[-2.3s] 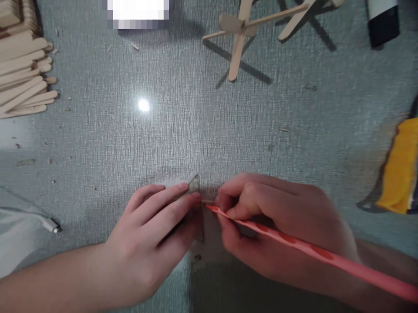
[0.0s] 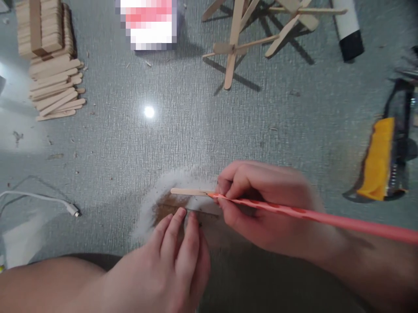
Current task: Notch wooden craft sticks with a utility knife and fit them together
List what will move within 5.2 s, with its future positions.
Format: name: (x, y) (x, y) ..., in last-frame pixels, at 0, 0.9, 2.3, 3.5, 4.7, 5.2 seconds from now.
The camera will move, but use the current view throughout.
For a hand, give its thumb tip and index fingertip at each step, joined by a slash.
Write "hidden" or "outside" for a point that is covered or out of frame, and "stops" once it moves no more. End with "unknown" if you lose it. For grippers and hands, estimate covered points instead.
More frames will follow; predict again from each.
pink pencil: (310, 216) (315, 217) (245, 223) (242, 224) (246, 222) (281, 205)
clear triangular ruler: (185, 221) (185, 209) (184, 216) (183, 213) (190, 212) (191, 212)
wooden craft stick: (197, 193) (199, 200) (199, 204) (195, 199) (198, 198) (198, 199)
left hand: (194, 269)/(205, 239) (193, 250)/(201, 226) (197, 248)/(207, 230) (193, 245)/(203, 228) (194, 241)/(205, 223) (195, 238)/(209, 221)
right hand: (224, 195)/(237, 210) (223, 194)/(234, 207) (226, 200)/(228, 214) (216, 202)/(225, 217) (216, 201)/(236, 219) (269, 190)/(229, 195)

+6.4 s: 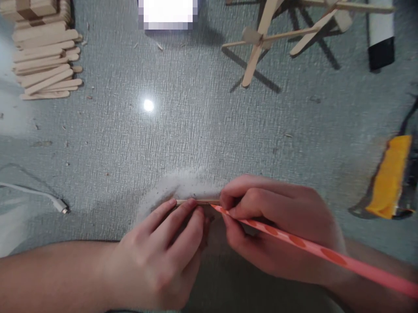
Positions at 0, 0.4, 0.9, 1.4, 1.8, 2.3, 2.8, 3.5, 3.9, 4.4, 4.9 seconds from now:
pink pencil: (310, 248) (309, 248) (309, 249) (308, 249) (308, 251) (306, 251) (307, 250) (299, 253) (298, 250) (313, 238) (320, 236)
left hand: (196, 246)/(209, 227) (196, 247)/(209, 229) (197, 244)/(209, 229) (196, 244)/(211, 226) (199, 243)/(213, 226) (199, 243)/(214, 226) (199, 242)/(212, 226) (197, 241)/(213, 228) (199, 242)/(214, 227) (200, 240)/(213, 227) (201, 238)/(213, 225)
right hand: (228, 209)/(242, 229) (228, 210)/(241, 229) (228, 209)/(239, 230) (227, 209)/(240, 230) (226, 208)/(240, 230) (225, 207)/(235, 230) (225, 209)/(238, 230) (221, 209)/(231, 233) (222, 208)/(230, 232) (226, 207)/(238, 225) (232, 205)/(238, 223)

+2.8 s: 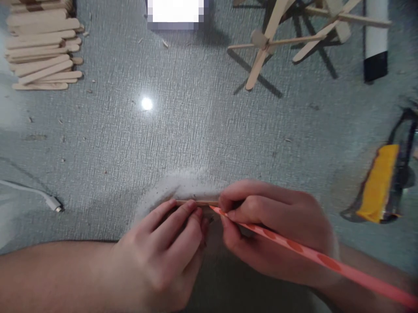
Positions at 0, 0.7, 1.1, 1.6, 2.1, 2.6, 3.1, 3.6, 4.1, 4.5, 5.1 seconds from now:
pink pencil: (307, 253) (300, 256) (298, 253) (313, 241) (321, 239) (315, 244) (289, 259) (287, 257) (286, 256) (285, 254) (298, 251)
clear triangular ruler: (192, 217) (192, 216) (192, 216) (193, 216) (194, 216) (188, 214) (187, 201) stops
left hand: (199, 243)/(212, 227) (197, 243)/(212, 229) (199, 243)/(214, 228) (199, 241)/(213, 229) (201, 239)/(213, 227) (199, 241)/(205, 231) (196, 231)/(196, 226) (197, 229)/(203, 219) (195, 227)/(202, 219) (196, 224)/(203, 219) (197, 223)/(203, 219)
right hand: (226, 210)/(238, 232) (221, 210)/(232, 235) (222, 210)/(231, 233) (227, 209)/(239, 227) (233, 207)/(240, 225) (230, 207)/(236, 225) (225, 213)/(238, 234) (215, 211)/(234, 236) (217, 211)/(234, 235) stops

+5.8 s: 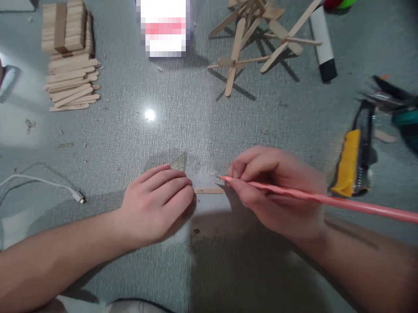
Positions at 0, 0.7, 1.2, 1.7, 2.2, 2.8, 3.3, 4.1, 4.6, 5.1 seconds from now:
pink pencil: (313, 198) (316, 214) (295, 227) (291, 239) (252, 234) (227, 231) (228, 232) (230, 236) (234, 235) (238, 236)
clear triangular ruler: (175, 174) (166, 174) (166, 167) (166, 169) (170, 168) (168, 163) (169, 167) (171, 175) (177, 187) (183, 198)
wooden craft stick: (204, 190) (204, 190) (204, 190) (204, 190) (204, 190) (197, 185) (198, 188) (196, 190) (201, 191) (201, 191)
left hand: (190, 197)/(193, 194) (174, 189)/(180, 192) (177, 185)/(179, 186) (177, 187)/(182, 186) (180, 190)/(183, 190) (190, 188)/(184, 177) (184, 186)/(185, 190) (184, 186)/(187, 178) (188, 202)/(195, 189) (193, 215)/(199, 200)
right hand: (231, 176)/(246, 189) (246, 157)/(252, 168) (246, 182)/(243, 189) (240, 186)/(240, 186) (232, 187)/(226, 192) (209, 194)/(202, 192) (209, 192)/(205, 193) (211, 192)/(208, 197) (214, 192)/(210, 200) (214, 195)/(212, 202)

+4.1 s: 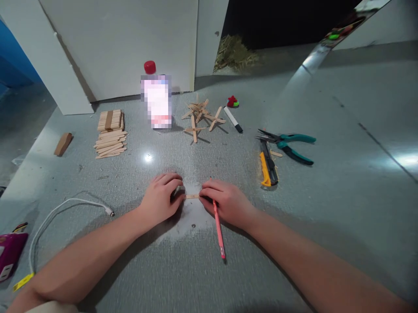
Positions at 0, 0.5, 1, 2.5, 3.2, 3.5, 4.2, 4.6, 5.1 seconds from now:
pink pencil: (218, 224) (219, 220) (221, 220) (223, 215) (224, 213) (225, 214) (229, 213) stops
clear triangular ruler: (175, 188) (179, 195) (184, 203) (190, 202) stops
left hand: (184, 194)/(185, 188) (188, 203)/(191, 195) (192, 212)/(195, 203) stops
right hand: (201, 196)/(200, 200) (202, 195)/(202, 202) (203, 197)/(204, 204) (207, 198)/(204, 204) (207, 197)/(205, 203) (208, 197)/(207, 202) (213, 196)/(206, 203) (211, 197)/(206, 201) (209, 198)/(207, 201)

